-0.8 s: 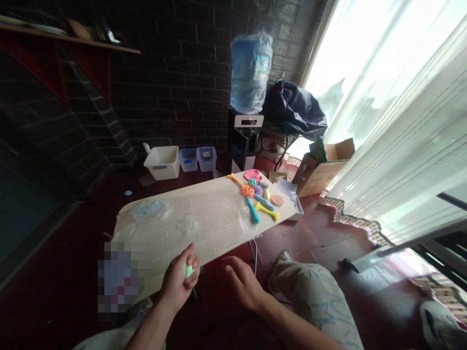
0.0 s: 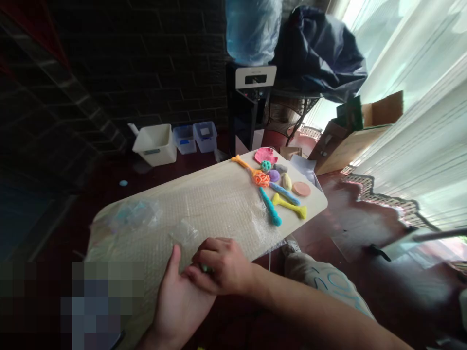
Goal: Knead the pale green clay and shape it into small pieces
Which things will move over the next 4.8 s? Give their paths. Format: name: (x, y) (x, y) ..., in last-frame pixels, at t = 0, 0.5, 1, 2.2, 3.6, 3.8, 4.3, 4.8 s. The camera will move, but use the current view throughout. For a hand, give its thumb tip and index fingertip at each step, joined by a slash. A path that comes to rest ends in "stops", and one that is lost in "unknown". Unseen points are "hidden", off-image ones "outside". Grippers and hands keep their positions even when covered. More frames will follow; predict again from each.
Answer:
pale green clay lump: (205, 267) (200, 254) (195, 242) hidden (192, 255) (189, 255) (177, 256) (212, 232)
left hand: (187, 245)/(212, 247) (191, 241)/(210, 242) (193, 226)/(198, 230) (200, 237)/(220, 234) (198, 235)/(193, 243) (195, 232)/(187, 250) (188, 226)/(177, 248) (199, 226)/(214, 226)
right hand: (187, 271)/(193, 269) (215, 212)/(220, 231) (194, 270)/(190, 229) (196, 266)/(198, 249) (207, 248)/(205, 220) (207, 244)/(204, 222) (205, 241)/(199, 229) (205, 241)/(204, 216)

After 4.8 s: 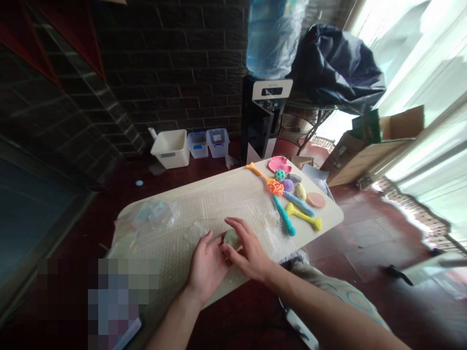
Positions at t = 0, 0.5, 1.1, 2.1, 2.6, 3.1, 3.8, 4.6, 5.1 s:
pale green clay lump: (231, 238) (252, 229) (222, 238) (210, 255) (210, 256) (212, 248) hidden hidden (198, 257)
left hand: (219, 230)/(234, 232) (216, 234)/(231, 236) (212, 230)/(226, 232) (219, 232)/(213, 251) (219, 233)/(212, 253) (211, 233)/(217, 238) (211, 238)/(233, 237) (190, 235)/(207, 237) (192, 223)/(203, 245)
right hand: (225, 246)/(224, 222) (235, 221)/(242, 233) (229, 240)/(221, 224) (229, 239)/(223, 235) (228, 238)/(222, 236) (227, 243)/(224, 225) (214, 263)/(212, 259) (194, 277)/(185, 249) (225, 243)/(219, 225)

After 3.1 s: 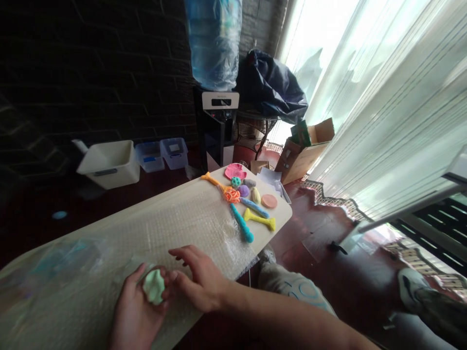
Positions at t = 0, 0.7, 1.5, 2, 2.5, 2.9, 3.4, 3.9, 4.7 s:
pale green clay lump: (154, 287) hidden hidden (129, 309) (153, 290) (165, 281) (178, 271) (172, 261) hidden
left hand: (154, 266)/(160, 272) (152, 275)/(182, 264) (121, 279)/(147, 274) (120, 264)/(137, 288) (147, 267)/(162, 265) (139, 283)/(171, 266) (168, 274)/(180, 261) (172, 274)/(174, 258) (175, 275)/(180, 268)
right hand: (170, 277)/(169, 253) (150, 311)/(150, 304) (119, 342)/(106, 305) (166, 278)/(160, 255) (140, 324)/(139, 274) (150, 299)/(153, 274) (168, 278)/(162, 261) (164, 263)/(160, 251) (162, 263)/(166, 279)

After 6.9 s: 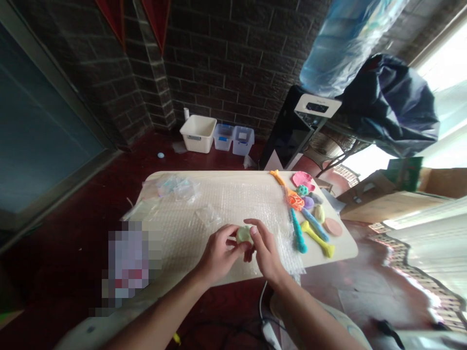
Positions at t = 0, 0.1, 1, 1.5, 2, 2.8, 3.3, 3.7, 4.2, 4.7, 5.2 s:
pale green clay lump: (244, 234) (243, 238) (240, 247) (247, 253) (241, 247) (233, 244) (234, 238) (235, 234) (235, 246) (231, 241) (233, 246)
left hand: (251, 242)/(248, 239) (250, 244)/(247, 245) (241, 231)/(239, 242) (251, 246)/(247, 254) (240, 231)/(241, 248) (240, 242)/(237, 247) (241, 245)/(236, 252) (242, 245)/(235, 243) (236, 241)/(237, 240) (236, 241)/(234, 248) (235, 237)/(234, 243)
right hand: (250, 226)/(242, 227) (247, 226)/(241, 239) (246, 224)/(246, 249) (253, 233)/(246, 259) (241, 225)/(243, 244) (235, 227)/(238, 241) (237, 227)/(238, 237) (243, 219)/(238, 234) (233, 229)/(236, 238) (234, 225)/(239, 243) (234, 225)/(235, 242)

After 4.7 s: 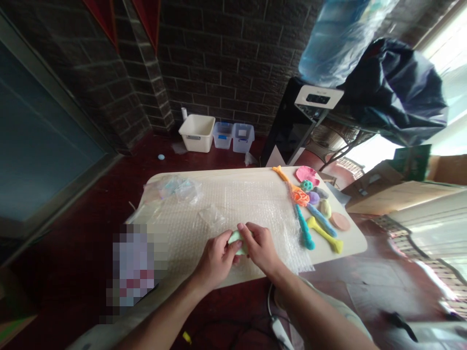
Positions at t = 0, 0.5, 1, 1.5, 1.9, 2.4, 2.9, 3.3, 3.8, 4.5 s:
pale green clay lump: (236, 241) (239, 246) (239, 248) (238, 251) (239, 247) (241, 245) (239, 235) (240, 242) (227, 234) (219, 223)
left hand: (242, 240)/(240, 247) (241, 236)/(240, 243) (239, 231)/(240, 242) (238, 236)/(235, 249) (239, 237)/(236, 245) (237, 231)/(235, 245) (242, 233)/(242, 237) (244, 244)/(241, 248) (223, 234)/(225, 232) (221, 218)/(222, 212)
right hand: (239, 225)/(245, 242) (239, 225)/(241, 242) (241, 223)/(243, 243) (237, 229)/(240, 243) (238, 227)/(242, 243) (243, 224)/(249, 241) (246, 219)/(243, 237) (232, 234)/(235, 233) (237, 217)/(227, 227) (219, 228)/(217, 213)

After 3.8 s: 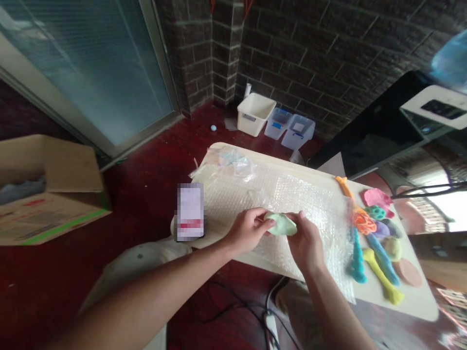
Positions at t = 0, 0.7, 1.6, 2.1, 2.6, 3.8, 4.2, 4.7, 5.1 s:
pale green clay lump: (280, 225) (275, 211) (274, 212) (274, 213) (280, 218) (268, 208) (265, 207) (262, 202) (276, 230)
left hand: (280, 223)/(276, 221) (283, 207)/(279, 201) (280, 211)/(277, 199) (282, 214)/(272, 220) (290, 227)/(282, 221) (294, 228)/(279, 217) (295, 223)/(273, 223) (288, 206)/(266, 221) (287, 243)/(284, 243)
right hand: (298, 213)/(283, 218) (274, 215)/(273, 201) (275, 216)/(276, 205) (287, 216)/(287, 209) (288, 225)/(288, 218) (295, 221)/(286, 225) (291, 221)/(282, 225) (291, 222)/(281, 223) (273, 240)/(275, 220)

